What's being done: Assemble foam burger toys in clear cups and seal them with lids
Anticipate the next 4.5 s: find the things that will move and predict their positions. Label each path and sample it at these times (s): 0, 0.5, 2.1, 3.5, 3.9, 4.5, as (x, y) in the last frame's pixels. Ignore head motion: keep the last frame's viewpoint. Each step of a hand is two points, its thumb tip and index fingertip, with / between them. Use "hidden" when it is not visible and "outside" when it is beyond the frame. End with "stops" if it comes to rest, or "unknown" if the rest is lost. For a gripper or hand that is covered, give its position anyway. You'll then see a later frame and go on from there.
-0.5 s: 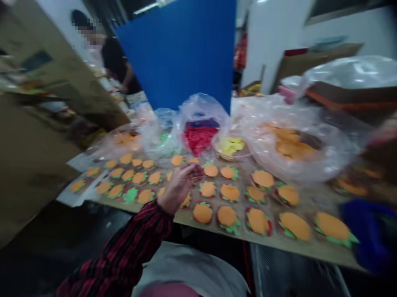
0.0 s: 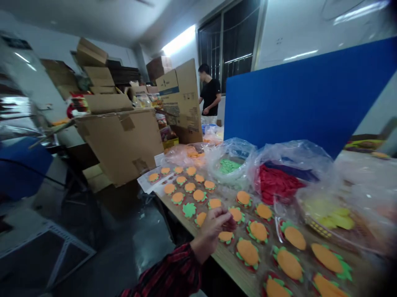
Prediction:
left hand: (235, 214)/(236, 221) (221, 208)/(222, 212) unknown

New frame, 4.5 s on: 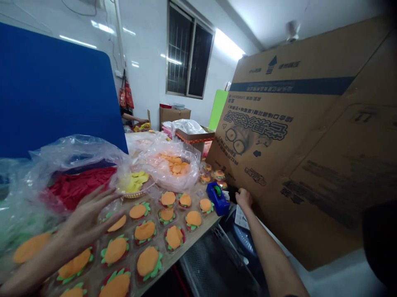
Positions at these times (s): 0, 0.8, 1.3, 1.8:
black cloth sleeve: hidden (264, 223) (261, 238) (231, 277)
left hand: (124, 210)/(127, 195) (251, 256)/(244, 238) (240, 281)/(238, 279) (223, 246)/(235, 273)
right hand: (236, 193)/(236, 194) (296, 178)/(294, 179) (301, 196)/(299, 199) (256, 243)/(257, 244)

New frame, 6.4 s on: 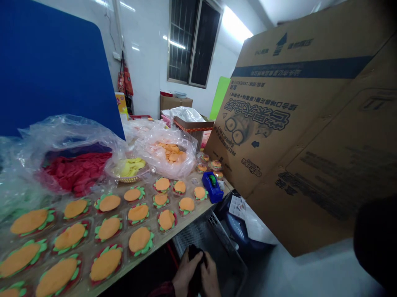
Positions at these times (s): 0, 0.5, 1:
black cloth sleeve: (195, 262) (201, 265) (199, 256)
left hand: (201, 251)/(198, 247) (193, 246)/(195, 246) (199, 256)/(197, 249)
right hand: (199, 258)/(197, 254) (209, 248)/(193, 253) (200, 251)/(194, 254)

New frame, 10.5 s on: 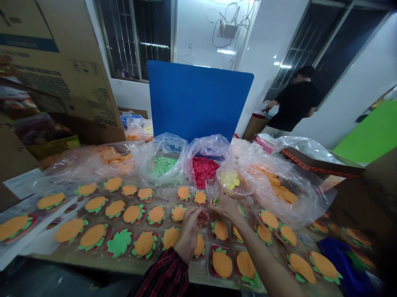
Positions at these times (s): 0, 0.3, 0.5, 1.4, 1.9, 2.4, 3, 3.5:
foam burger with orange bun in clear cup: (216, 202) (215, 202) (214, 199) (204, 221) (202, 224) (201, 226) (198, 226) (198, 235)
left hand: (203, 209)/(204, 215) (205, 210)/(205, 216) (205, 208)/(204, 212) (191, 210)/(202, 210) (188, 212)/(201, 214) unknown
right hand: (210, 204)/(220, 189) (209, 206)/(220, 192) (209, 201)/(220, 184) (205, 227)/(206, 206) (220, 214)/(220, 222) (211, 244)/(205, 240) (213, 232)/(206, 219) (221, 206)/(219, 212)

